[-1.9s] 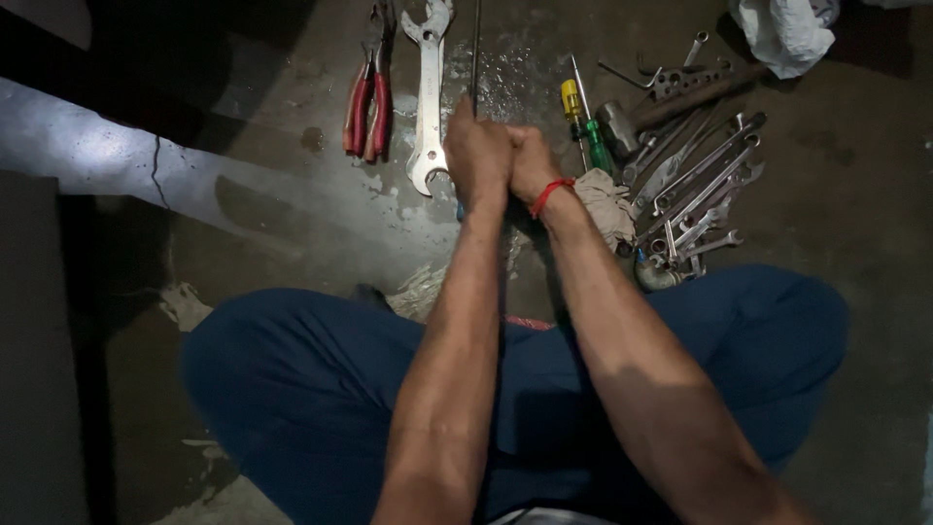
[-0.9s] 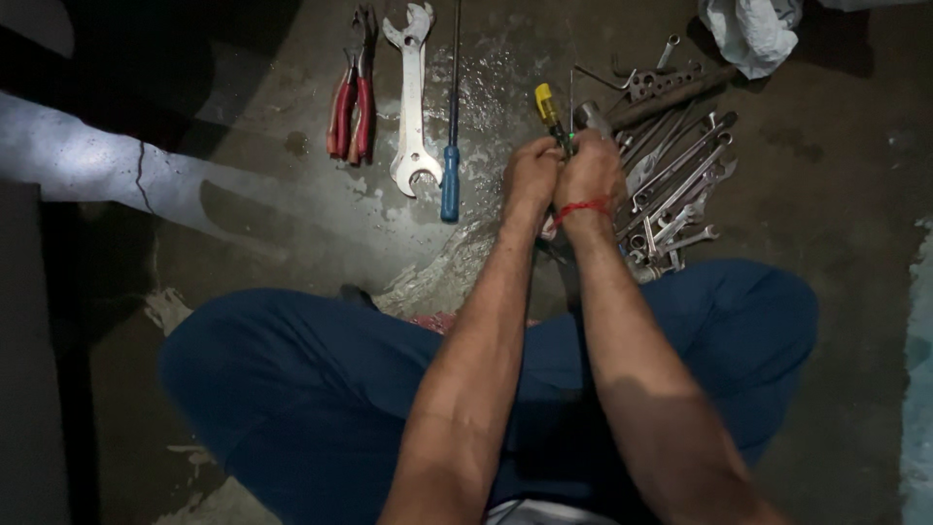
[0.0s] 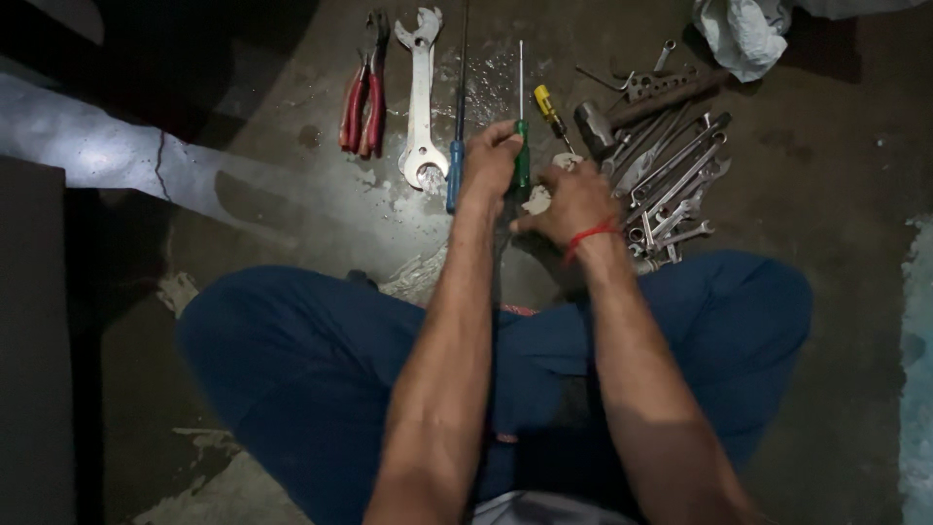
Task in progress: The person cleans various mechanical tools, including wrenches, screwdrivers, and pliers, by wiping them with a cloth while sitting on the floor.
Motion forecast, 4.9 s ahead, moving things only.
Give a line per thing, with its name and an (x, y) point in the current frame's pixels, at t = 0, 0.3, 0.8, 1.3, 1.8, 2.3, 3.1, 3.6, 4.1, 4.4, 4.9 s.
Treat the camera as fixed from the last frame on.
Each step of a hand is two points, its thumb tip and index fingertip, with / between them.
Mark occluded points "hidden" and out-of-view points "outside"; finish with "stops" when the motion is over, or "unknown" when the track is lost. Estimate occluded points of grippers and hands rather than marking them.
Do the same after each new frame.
green-handled screwdriver: (522, 124) (528, 144) (537, 152) (552, 138) (534, 131) (490, 105) (546, 99) (542, 125) (537, 153) (534, 141) (547, 130)
crumpled beige cloth: (551, 190) (574, 197) (580, 131) (580, 149) (558, 154) (549, 156) (546, 133) (531, 113) (587, 111) (566, 120) (559, 134)
left hand: (518, 139)/(520, 127) (525, 154)/(525, 139) (527, 160)/(530, 147) (543, 150)/(548, 148) (524, 136)/(534, 138) (479, 96)/(490, 85) (531, 118)/(536, 110) (526, 146)/(531, 125) (534, 159)/(542, 147) (530, 142)/(540, 140) (549, 134)/(560, 125)
right hand: (520, 226)/(540, 179) (563, 178)/(572, 153) (580, 127)/(597, 92) (599, 124)/(606, 99) (555, 158)/(566, 115) (542, 165)/(556, 124) (549, 142)/(561, 97) (538, 133)/(551, 87) (609, 103)/(612, 71) (588, 122)/(580, 89) (560, 130)/(565, 96)

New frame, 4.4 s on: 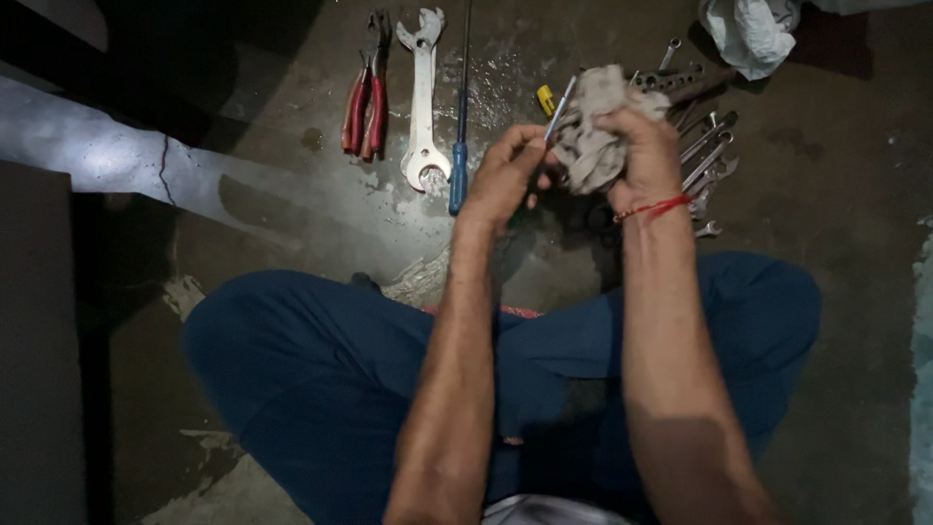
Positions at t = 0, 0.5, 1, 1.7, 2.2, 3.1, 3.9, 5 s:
green-handled screwdriver: (544, 141) (557, 130) (503, 93) (537, 142) (546, 142) (564, 142) (476, 116) (502, 120)
crumpled beige cloth: (598, 127) (589, 143) (555, 157) (583, 137) (566, 103) (587, 139) (556, 162) (571, 167)
left hand: (541, 142)/(550, 140) (559, 135)/(570, 126) (500, 90)/(505, 72) (528, 125)/(540, 116) (545, 156)/(545, 140) (561, 147)/(561, 157) (455, 111)/(469, 92) (496, 107)/(503, 94)
right hand: (601, 123)/(593, 89) (573, 132)/(578, 96) (536, 162)/(545, 124) (568, 133)/(577, 94) (560, 113)/(560, 73) (604, 119)/(605, 93) (559, 153)/(568, 119) (559, 173)/(564, 145)

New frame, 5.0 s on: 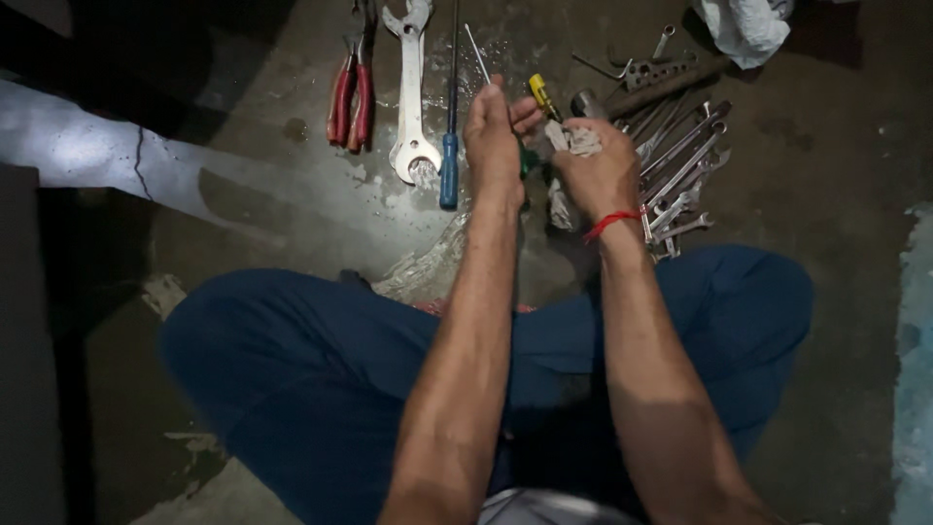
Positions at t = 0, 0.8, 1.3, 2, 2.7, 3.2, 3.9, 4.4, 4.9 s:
green-handled screwdriver: (499, 102) (501, 118) (472, 89) (467, 85) (467, 105) stops
small yellow-handled screwdriver: (547, 104) (547, 104) (547, 104) (547, 104) (548, 103) (559, 155) (533, 159) (533, 184) (521, 162)
crumpled beige cloth: (569, 157) (571, 183) (571, 183) (571, 183) (571, 183) (571, 183) (592, 162) (597, 148) (584, 156)
left hand: (491, 89)/(499, 74) (507, 120)/(503, 104) (476, 107)/(467, 88) (480, 113)/(466, 88) (497, 94)/(531, 112) (547, 139)/(546, 127) (524, 148)/(533, 146) (532, 143)/(543, 145) (509, 125)/(528, 123)
right hand: (558, 159)/(563, 128) (518, 137)/(514, 112) (481, 115)/(479, 101) (490, 115)/(494, 96) (557, 125)/(560, 101) (569, 153)/(561, 112) (581, 152)/(590, 115) (598, 121)/(602, 92) (595, 116)/(593, 90)

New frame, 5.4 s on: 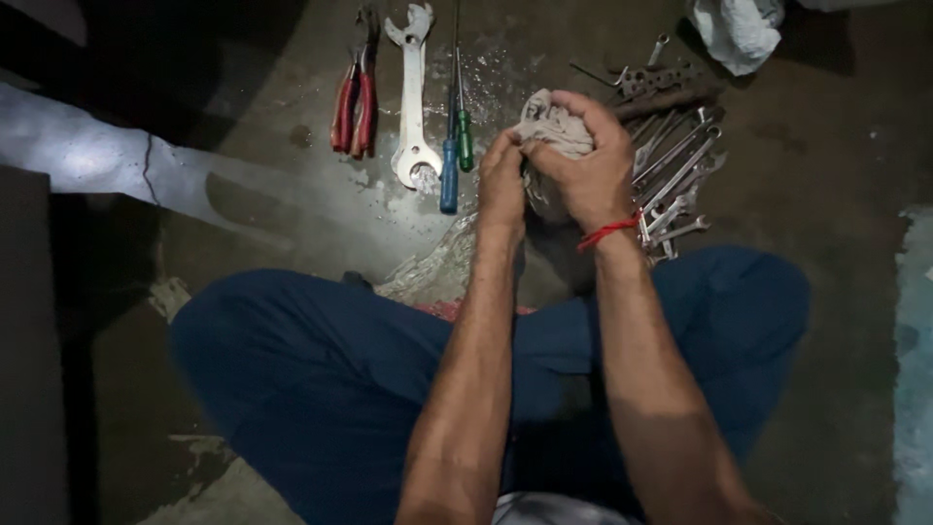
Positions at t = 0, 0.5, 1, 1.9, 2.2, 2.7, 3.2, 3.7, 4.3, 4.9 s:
small yellow-handled screwdriver: (528, 168) (535, 173) (525, 165) (537, 173) (539, 176) (542, 182) (530, 188) (523, 163) (526, 163) (530, 161)
crumpled beige cloth: (553, 131) (587, 127) (572, 153) (576, 114) (584, 127) (586, 143) (622, 112) (585, 148) (578, 157) (574, 168)
left hand: (520, 141)/(536, 125) (526, 145)/(548, 142) (509, 135)/(530, 132) (532, 143)/(541, 150) (542, 153)/(548, 159) (539, 152)/(551, 153) (528, 162)/(539, 164) (508, 138)/(527, 135) (511, 144)/(528, 134) (513, 136)/(530, 125)
right hand: (537, 143)/(562, 96) (593, 103)/(613, 68) (572, 132)/(587, 99) (551, 127)/(580, 81) (576, 108)/(605, 73) (598, 118)/(619, 93) (656, 85)/(678, 57) (600, 121)/(616, 93) (583, 133)/(602, 100) (573, 144)/(591, 113)

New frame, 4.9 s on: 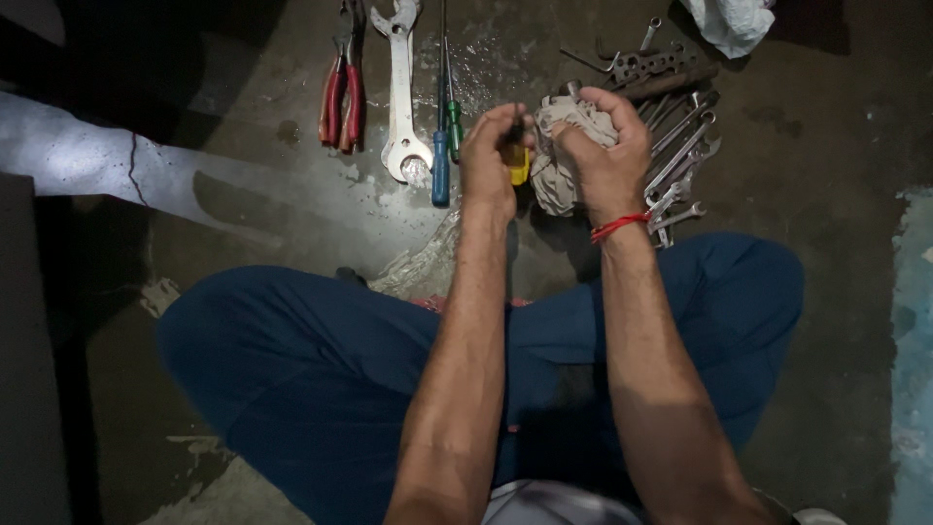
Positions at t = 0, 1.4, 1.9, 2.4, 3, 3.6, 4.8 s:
small yellow-handled screwdriver: (520, 146) (506, 142) (542, 113) (551, 121) (560, 118) (569, 117) (649, 53)
crumpled beige cloth: (564, 152) (518, 163) stops
left hand: (502, 120)/(519, 109) (523, 130)/(519, 128) (539, 110)/(533, 104) (539, 127)/(539, 114) (538, 130)/(544, 116) (551, 132)/(553, 117) (635, 60)/(632, 34)
right hand: (562, 127)/(581, 95) (533, 158)/(539, 125) (543, 144)/(550, 109) (549, 144)/(562, 114) (556, 137)/(561, 123) (565, 137)/(568, 122) (654, 73)/(670, 49)

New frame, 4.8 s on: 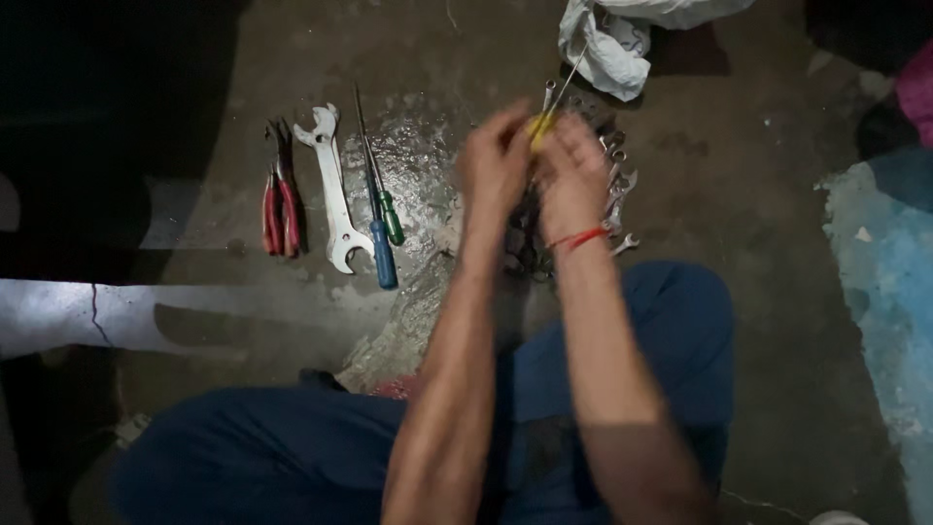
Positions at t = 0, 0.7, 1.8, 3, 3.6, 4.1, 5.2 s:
small yellow-handled screwdriver: (547, 120) (561, 95) (561, 95) (535, 88) (552, 120) (662, 115) (693, 103)
left hand: (528, 133)/(521, 112) (508, 185)/(504, 173) (513, 178)/(511, 168) (521, 125)/(522, 117) (537, 128)/(540, 117) (605, 131)/(602, 110) (483, 158)/(481, 151)
right hand: (551, 138)/(561, 115) (513, 198)/(515, 185) (526, 191)/(522, 184) (545, 117)/(550, 80) (546, 135)/(550, 129) (612, 137)/(602, 131) (512, 152)/(516, 114)

